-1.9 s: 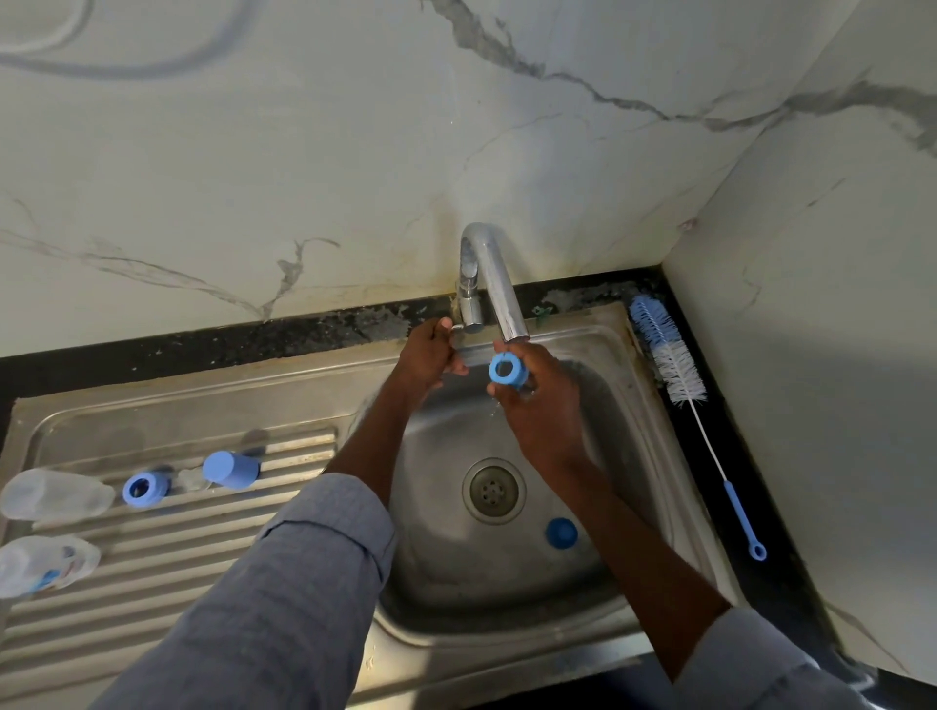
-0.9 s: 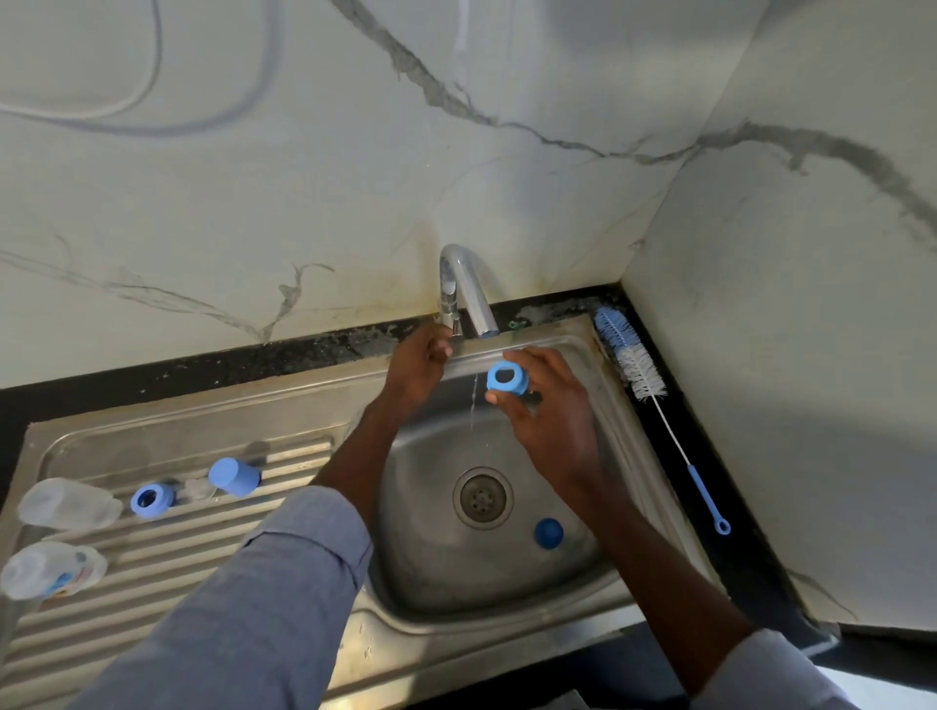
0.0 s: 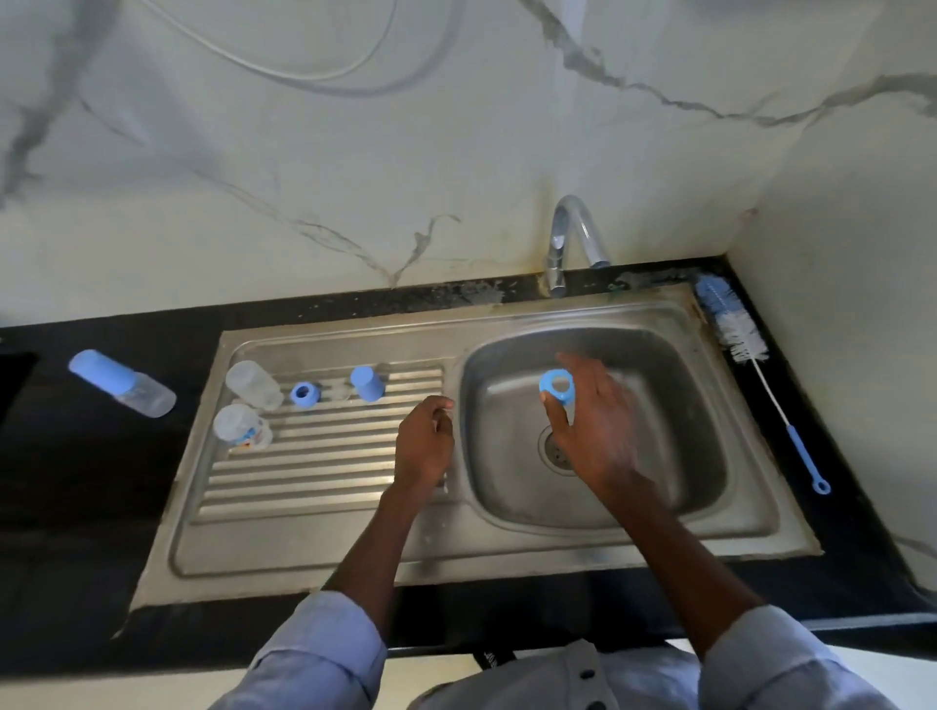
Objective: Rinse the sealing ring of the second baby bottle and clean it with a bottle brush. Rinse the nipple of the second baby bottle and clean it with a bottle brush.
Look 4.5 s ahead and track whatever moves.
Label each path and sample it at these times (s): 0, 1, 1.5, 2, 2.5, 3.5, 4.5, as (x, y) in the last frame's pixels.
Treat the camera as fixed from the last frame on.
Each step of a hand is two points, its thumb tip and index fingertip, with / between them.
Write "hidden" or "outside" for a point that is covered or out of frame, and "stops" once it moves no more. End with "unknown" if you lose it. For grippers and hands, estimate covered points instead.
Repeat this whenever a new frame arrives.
light blue bottle sealing ring: (556, 385) (317, 435) (296, 431) stops
clear bottle nipple: (565, 446) (565, 446) (565, 446) (565, 446) hidden hidden (600, 312)
left hand: (439, 422)/(450, 409) (276, 497)/(232, 470) (275, 497)/(237, 471) (266, 494)/(272, 484) (462, 451)/(481, 436) (501, 447)/(502, 435) (575, 275)/(556, 281)
right hand: (550, 402)/(564, 364) (313, 447)/(311, 422) (292, 448)/(291, 416) (334, 443)/(331, 422) (533, 439)/(526, 426) (568, 442)/(565, 435) (601, 307)/(598, 302)

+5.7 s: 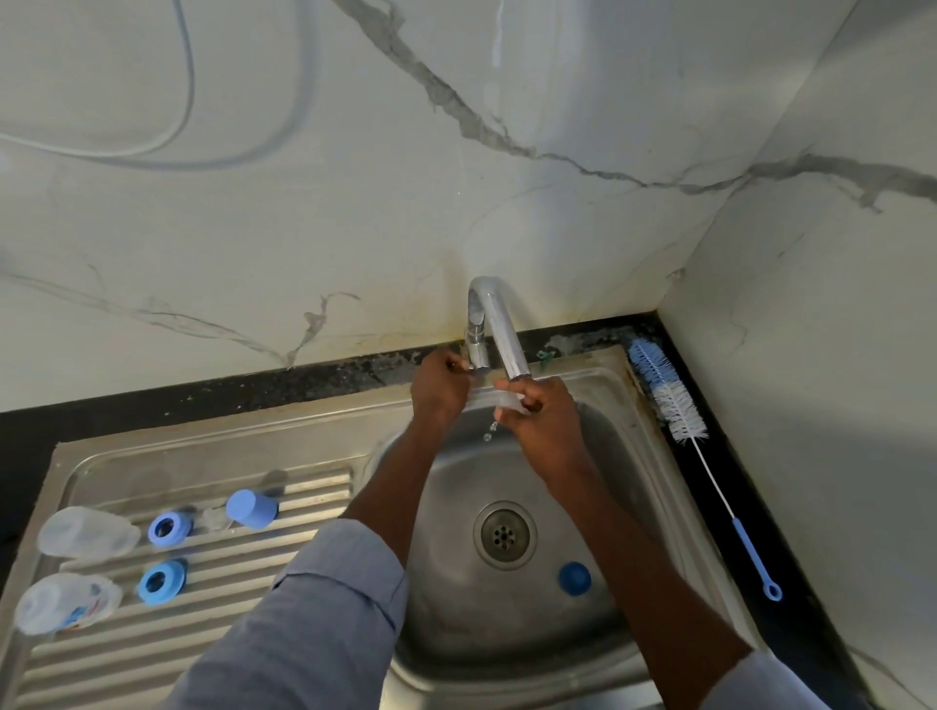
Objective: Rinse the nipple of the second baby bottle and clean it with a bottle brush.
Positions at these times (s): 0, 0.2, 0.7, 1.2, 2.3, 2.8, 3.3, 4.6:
clear bottle nipple: (509, 401) (516, 402) (555, 433) (580, 473) (603, 482) (442, 459) (402, 478) (404, 492)
blue and white bottle brush: (693, 438) (693, 438) (693, 438) (693, 438) (701, 447) (583, 495) (548, 510) (537, 496)
chrome tap lever: (467, 367) (476, 356) stops
left hand: (464, 375)/(467, 370) (463, 378)/(478, 358) (483, 419)/(479, 346) (491, 443)/(495, 441) (580, 465)/(578, 459) (422, 437)/(432, 455) (401, 449)/(400, 467) (407, 461)/(408, 463)
right hand: (500, 413)/(503, 387) (504, 408)/(509, 385) (540, 424)/(545, 407) (549, 468)/(556, 452) (728, 499)/(719, 489) (633, 534)/(619, 512) (600, 547)/(585, 523) (577, 527)/(572, 513)

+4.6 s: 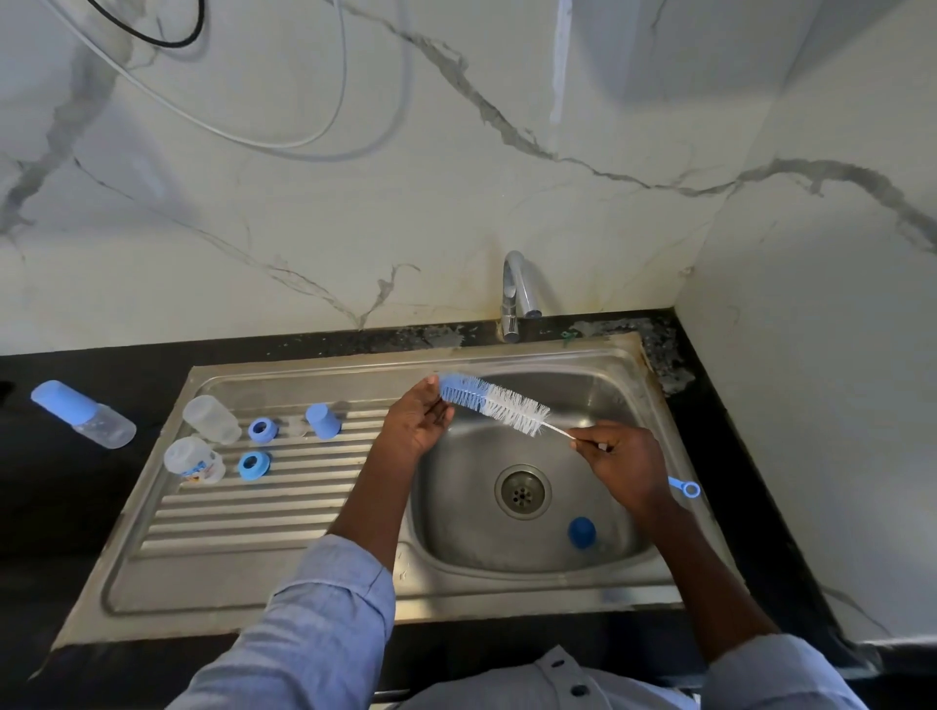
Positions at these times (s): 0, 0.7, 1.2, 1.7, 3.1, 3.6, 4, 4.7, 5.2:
clear bottle nipple: (438, 395) (432, 401) (413, 385) (443, 393) hidden hidden hidden hidden hidden
blue and white bottle brush: (543, 423) (538, 428) (556, 431) (491, 402) (498, 441) (572, 474) (583, 463) (548, 455) (518, 430)
left hand: (443, 382)/(443, 385) (443, 377)/(445, 384) (411, 380)/(418, 377) (437, 379)/(448, 378) (470, 429)/(474, 430) (521, 501)/(523, 494) (547, 500)/(545, 492) (519, 455)/(520, 449) (480, 415)/(485, 411)
right hand: (573, 445)/(569, 431) (571, 448)/(564, 435) (588, 449)/(580, 442) (516, 425)/(505, 407) (526, 472)/(511, 466) (591, 499)/(580, 496) (599, 487)/(590, 486) (576, 481)/(563, 477) (545, 457)/(529, 450)

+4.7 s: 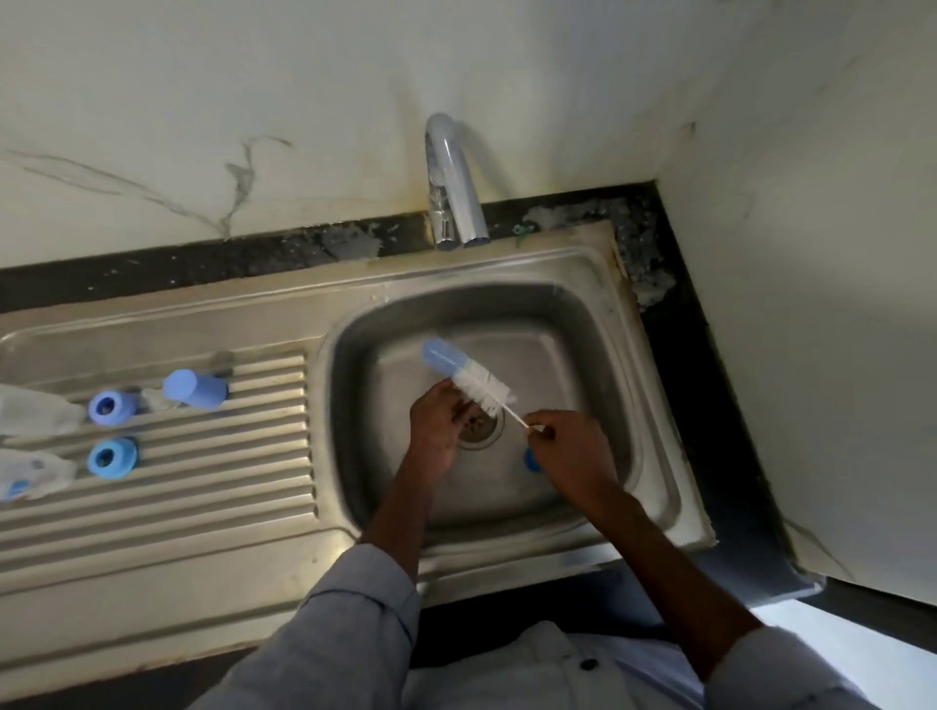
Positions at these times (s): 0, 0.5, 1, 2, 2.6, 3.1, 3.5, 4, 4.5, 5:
clear bottle nipple: hidden hidden (387, 376) (376, 379) (385, 379) (380, 379) (381, 375) (393, 364) (421, 361) (560, 368)
blue and white bottle brush: (504, 405) (466, 389) (448, 404) (443, 393) (445, 398) (455, 387) (436, 386) (453, 372) (480, 414) (698, 371)
left hand: (468, 396)/(469, 387) (414, 373)/(420, 365) (383, 373)/(391, 367) (372, 360)/(385, 345) (382, 368)/(392, 355) (371, 375)/(378, 355) (384, 371)/(388, 364) (401, 367)/(410, 362) (434, 368)/(428, 372) (564, 365)/(562, 360)
right hand: (537, 435)/(521, 428) (502, 430)/(481, 419) (486, 447)/(458, 452) (485, 432)/(461, 448) (484, 440)/(459, 460) (487, 433)/(464, 444) (479, 432)/(464, 435) (491, 424)/(466, 429) (514, 470)/(491, 470) (720, 421)/(704, 423)

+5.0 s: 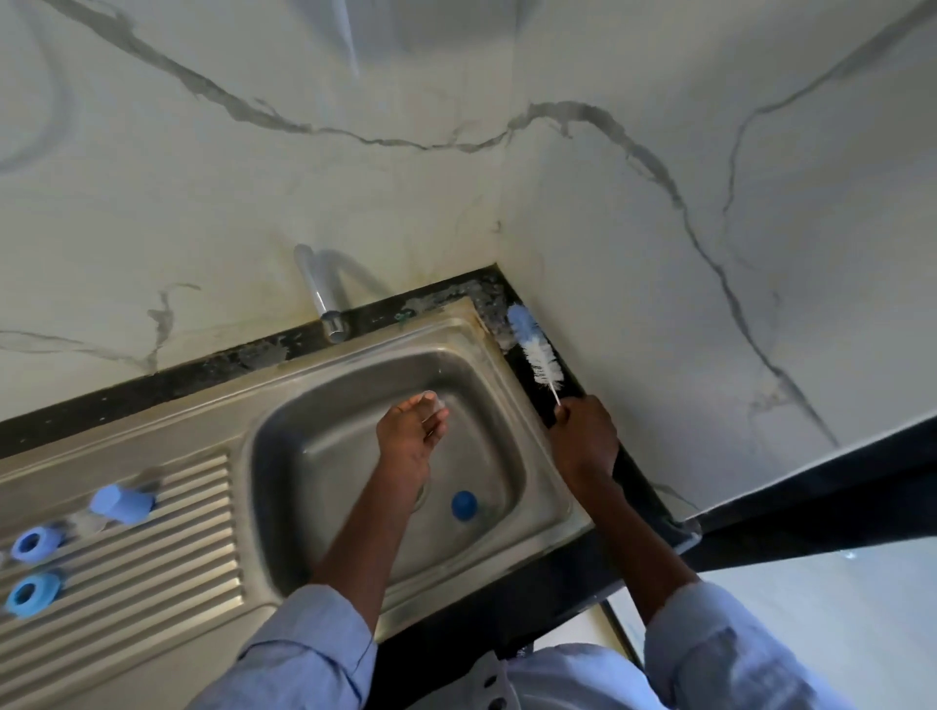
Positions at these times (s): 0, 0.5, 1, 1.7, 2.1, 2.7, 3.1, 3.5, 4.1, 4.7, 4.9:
clear bottle nipple: (435, 404) (427, 397) (370, 388) (355, 375) (345, 354) (344, 353) (350, 357) (347, 358) (343, 411) (284, 475) (218, 526)
blue and white bottle brush: (552, 385) (545, 370) stops
left hand: (436, 400)/(436, 398) (425, 390)/(426, 393) (352, 377)/(369, 389) (318, 335)/(329, 343) (314, 335)/(324, 344) (315, 332)/(324, 344) (323, 329)/(325, 345) (318, 343)/(325, 328) (258, 481)/(265, 463) (134, 586)/(152, 556) (84, 643)/(97, 609)
right hand: (567, 414)/(559, 420) (517, 394)/(518, 375) (368, 380)/(368, 373) (350, 370)/(344, 365) (337, 346)/(326, 354) (337, 337)/(329, 351) (339, 364)/(341, 349) (339, 359)/(338, 339) (325, 413)/(323, 403) (266, 492)/(262, 484) (197, 548)/(192, 532)

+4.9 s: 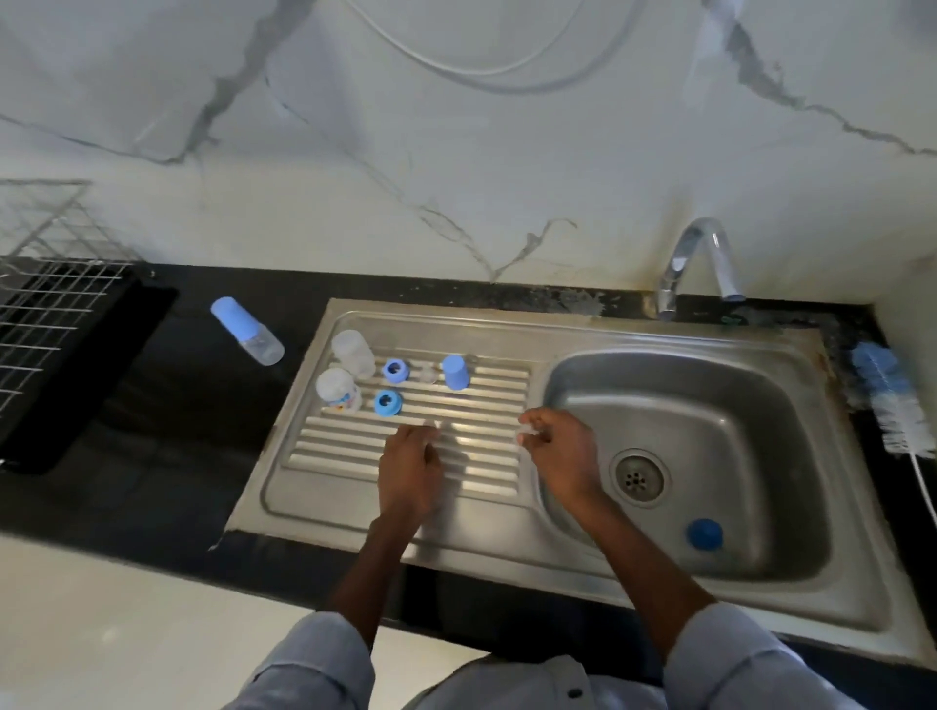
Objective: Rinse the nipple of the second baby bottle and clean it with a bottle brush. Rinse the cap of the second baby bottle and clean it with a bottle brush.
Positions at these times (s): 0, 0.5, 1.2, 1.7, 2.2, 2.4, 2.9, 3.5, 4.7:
clear bottle nipple: (527, 429) (435, 412) (422, 405) stops
dark blue bottle cap: (704, 534) (704, 534) (704, 534) (704, 534) (690, 493) (684, 476) (669, 432) (688, 346) (701, 343)
left hand: (423, 457)/(434, 439) (381, 472)/(372, 447) (373, 461)/(368, 451) (462, 466)/(489, 442) (632, 500)/(635, 496) (661, 542)/(650, 550) (642, 430)/(639, 438) (659, 311)/(666, 317) (672, 274)/(683, 283)
right hand: (519, 438)/(519, 423) (433, 421)/(425, 417) (417, 418)/(420, 398) (534, 449)/(526, 435) (690, 506)/(698, 488) (709, 530)/(708, 513) (683, 449)/(684, 421) (682, 355)/(699, 328) (700, 346)/(723, 319)

